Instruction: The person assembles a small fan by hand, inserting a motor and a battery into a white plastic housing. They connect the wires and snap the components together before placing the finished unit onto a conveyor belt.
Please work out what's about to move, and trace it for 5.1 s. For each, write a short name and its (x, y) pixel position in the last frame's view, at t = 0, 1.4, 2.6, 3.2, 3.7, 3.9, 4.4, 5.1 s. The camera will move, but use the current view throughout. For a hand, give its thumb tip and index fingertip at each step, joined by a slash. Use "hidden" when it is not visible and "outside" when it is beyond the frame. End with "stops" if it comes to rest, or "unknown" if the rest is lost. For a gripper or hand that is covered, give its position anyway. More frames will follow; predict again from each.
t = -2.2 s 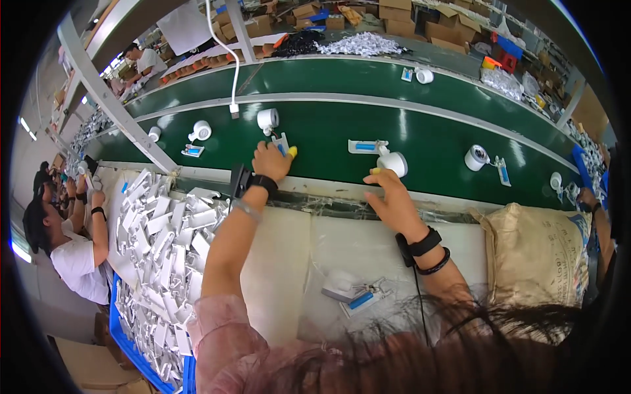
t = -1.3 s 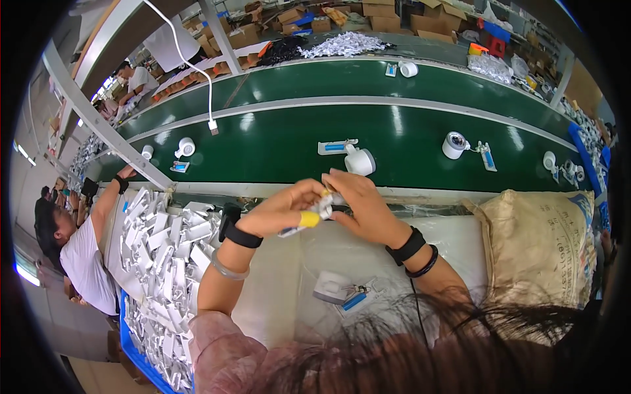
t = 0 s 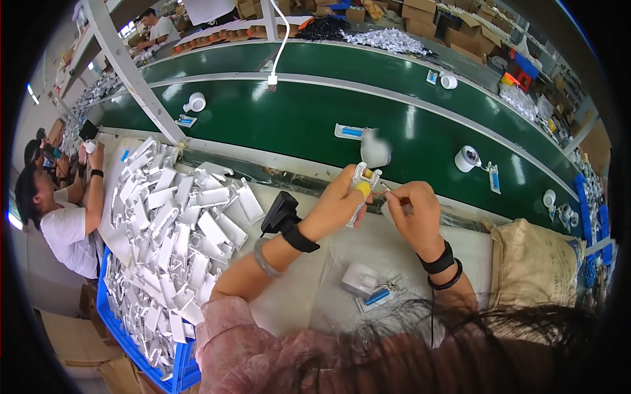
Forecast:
small white fan assembly with blue battery: (368, 177) (378, 198) (380, 202) (381, 205) (380, 206) (378, 207) (370, 203) (364, 196)
left hand: (361, 190)/(370, 177) (372, 211)/(383, 190) (376, 212)/(382, 188) (379, 214)/(385, 185) (380, 212)/(386, 192) (380, 207)/(385, 192) (368, 185)/(381, 185) (355, 169)/(371, 174)
right hand: (389, 198)/(395, 196) (387, 208)/(390, 205) (389, 206)/(391, 205) (389, 208)/(389, 201) (387, 209)/(389, 204) (384, 209)/(387, 203) (382, 208)/(391, 185) (369, 220)/(376, 183)

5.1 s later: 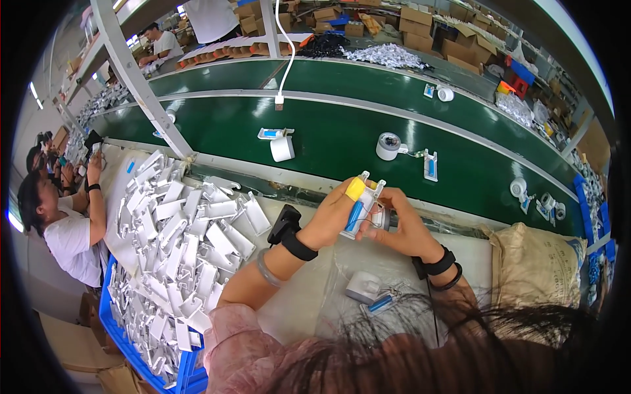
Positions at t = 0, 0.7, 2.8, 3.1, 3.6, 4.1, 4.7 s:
small white fan assembly with blue battery: (367, 207) (369, 206) (379, 212) (379, 213) (380, 214) (374, 216) (367, 205)
left hand: (358, 182)/(373, 186) (369, 201)/(377, 187) (381, 223)/(385, 193) (381, 224)/(384, 192) (376, 222)/(384, 194) (370, 207)/(377, 206) (349, 180)/(364, 189)
right hand: (372, 230)/(378, 195) (393, 211)/(394, 205) (390, 216)/(392, 215) (391, 216)/(392, 214) (389, 216)/(391, 214) (381, 215)/(383, 210) (380, 224)/(386, 197)

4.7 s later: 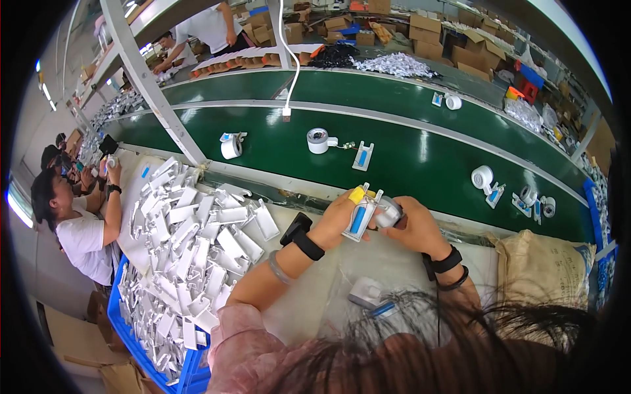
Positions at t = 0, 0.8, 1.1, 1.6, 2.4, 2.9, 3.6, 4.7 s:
small white fan assembly with blue battery: (373, 212) (408, 148) stops
small white fan assembly with blue battery: (339, 147) (337, 141) (351, 152) (392, 232) (373, 207) (378, 212) (383, 215) (386, 215)
left hand: (358, 188)/(373, 197) (364, 155)/(349, 148) (372, 167)/(363, 165) (369, 249)/(385, 234) (372, 199)/(376, 196) (377, 212)/(388, 197) (384, 221)/(389, 203) (383, 221)/(392, 199)
right hand: (388, 232)/(395, 205) (415, 203)/(420, 182) (412, 203)/(416, 184) (395, 228)/(393, 221) (397, 214)/(398, 210) (399, 213)/(398, 208) (399, 219)/(398, 213) (399, 219)/(399, 213)

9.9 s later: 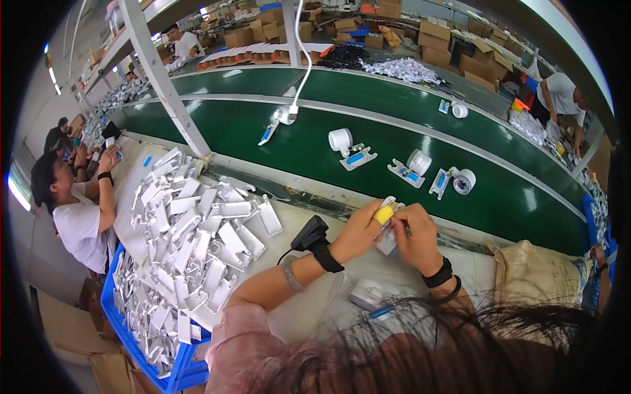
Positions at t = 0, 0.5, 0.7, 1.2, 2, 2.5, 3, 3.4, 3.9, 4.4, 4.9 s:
small white fan assembly with blue battery: (387, 226) (448, 185) (470, 196) (462, 196) stops
small white fan assembly with blue battery: (349, 149) (349, 149) (349, 149) (332, 139) (380, 245) (401, 267) (390, 261) (393, 261) (392, 257) (392, 266) (390, 266)
left hand: (386, 213)/(393, 210) (333, 150)/(333, 140) (337, 146)/(335, 138) (354, 151)/(347, 143) (379, 239)/(393, 214) (381, 260)/(390, 231) (378, 232)/(386, 231) (384, 254)/(393, 239) (381, 255)/(392, 236) (385, 265)/(396, 242) (386, 266)/(396, 243)
right hand: (396, 221)/(398, 218) (469, 177)/(471, 178) (484, 189)/(487, 184) (425, 236)/(425, 232) (387, 234)/(382, 222) (396, 265)/(393, 257) (408, 249)/(412, 243) (399, 260)/(402, 257) stops

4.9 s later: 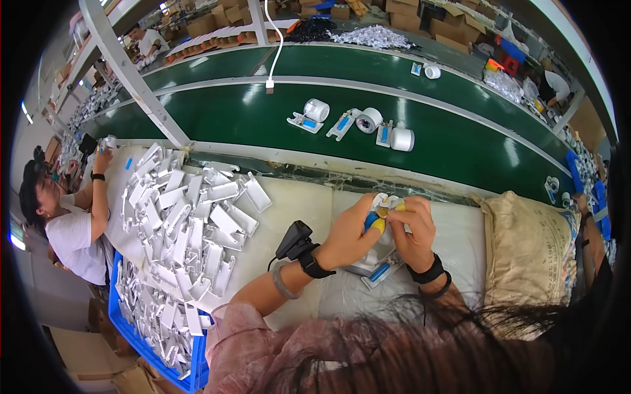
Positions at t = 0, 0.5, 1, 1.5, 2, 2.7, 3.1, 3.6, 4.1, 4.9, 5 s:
small white fan assembly with blue battery: (379, 218) (386, 215) (383, 226) (413, 170) (435, 145) stops
small white fan assembly with blue battery: (311, 115) (311, 115) (311, 115) (311, 115) (280, 114) (409, 238) (399, 214) (393, 209) (384, 197) stops
left hand: (375, 224)/(382, 201) (380, 219)/(385, 200) (376, 218)/(382, 206) (332, 152)/(328, 139) (278, 124)/(273, 120) (374, 190)/(370, 194) (379, 211)/(379, 189) (374, 190)/(380, 191) (377, 187)/(381, 190) (379, 204)/(386, 181) (379, 204)/(386, 182)
right hand: (390, 219)/(391, 215) (389, 219)/(393, 214) (388, 221)/(390, 217) (431, 153)/(432, 153) (432, 168)/(434, 165) (374, 204)/(374, 177) (388, 201)/(386, 197) (394, 217)/(391, 213) (399, 195)/(403, 192) (394, 203)/(397, 198) (394, 204)/(396, 198)

